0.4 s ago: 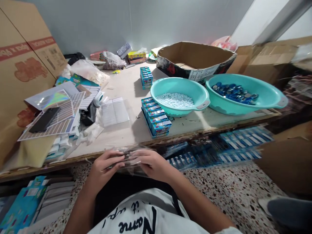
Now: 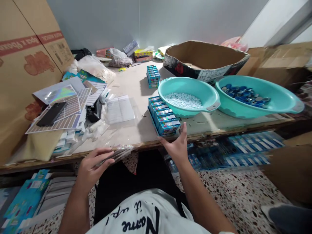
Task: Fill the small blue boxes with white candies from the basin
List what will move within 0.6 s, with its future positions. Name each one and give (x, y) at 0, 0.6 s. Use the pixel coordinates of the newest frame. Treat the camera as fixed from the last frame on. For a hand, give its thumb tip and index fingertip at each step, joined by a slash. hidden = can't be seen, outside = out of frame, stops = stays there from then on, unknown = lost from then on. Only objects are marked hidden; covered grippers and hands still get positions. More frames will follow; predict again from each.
clear plastic bag: (115, 155) (108, 151)
left hand: (112, 159)/(114, 154) (102, 160)/(102, 153)

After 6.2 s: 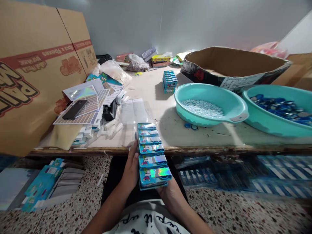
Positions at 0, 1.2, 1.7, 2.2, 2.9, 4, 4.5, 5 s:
row of small blue boxes: (152, 156) (142, 142) (145, 134) (143, 131) (144, 129) hidden hidden (200, 174)
clear plastic bag: (149, 148) (143, 137) (146, 131) (143, 128) (144, 127) hidden hidden (200, 174)
right hand: (161, 168)/(152, 170) (143, 172)/(157, 138) (150, 155)/(153, 141) (149, 152)/(150, 138) (148, 124)/(142, 125) unknown

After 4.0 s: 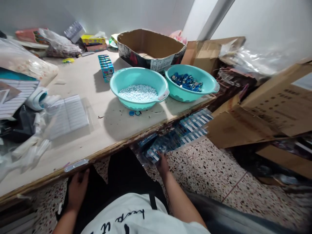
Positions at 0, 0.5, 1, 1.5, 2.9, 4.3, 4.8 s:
stack of clear plastic bags: (68, 117) (68, 117) (68, 117) (68, 117) (78, 117) outside outside
left hand: (90, 171)/(88, 172) (99, 169)/(100, 167) (99, 170)/(103, 165) (94, 175)/(98, 171) (93, 129)/(88, 121) outside outside

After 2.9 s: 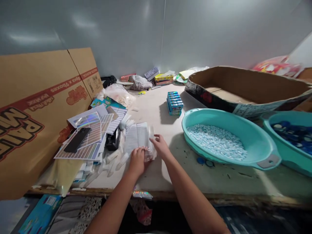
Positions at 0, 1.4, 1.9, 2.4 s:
stack of clear plastic bags: (141, 141) (37, 161) (44, 194) (57, 191)
left hand: (150, 157)/(148, 147) (30, 174)/(32, 174) (16, 227)/(12, 222) (28, 221)/(24, 218)
right hand: (150, 137)/(153, 135) (156, 130)/(156, 133) (104, 156)/(89, 151) (96, 142)/(94, 144)

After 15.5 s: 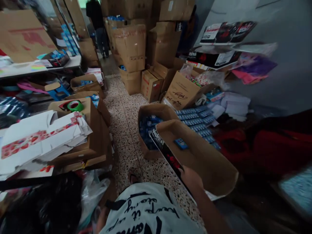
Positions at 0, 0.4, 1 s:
black printed cardboard tray: (194, 158) (189, 154) (205, 200)
right hand: (180, 169)/(180, 172) (183, 159)/(182, 159) (198, 211)/(195, 208)

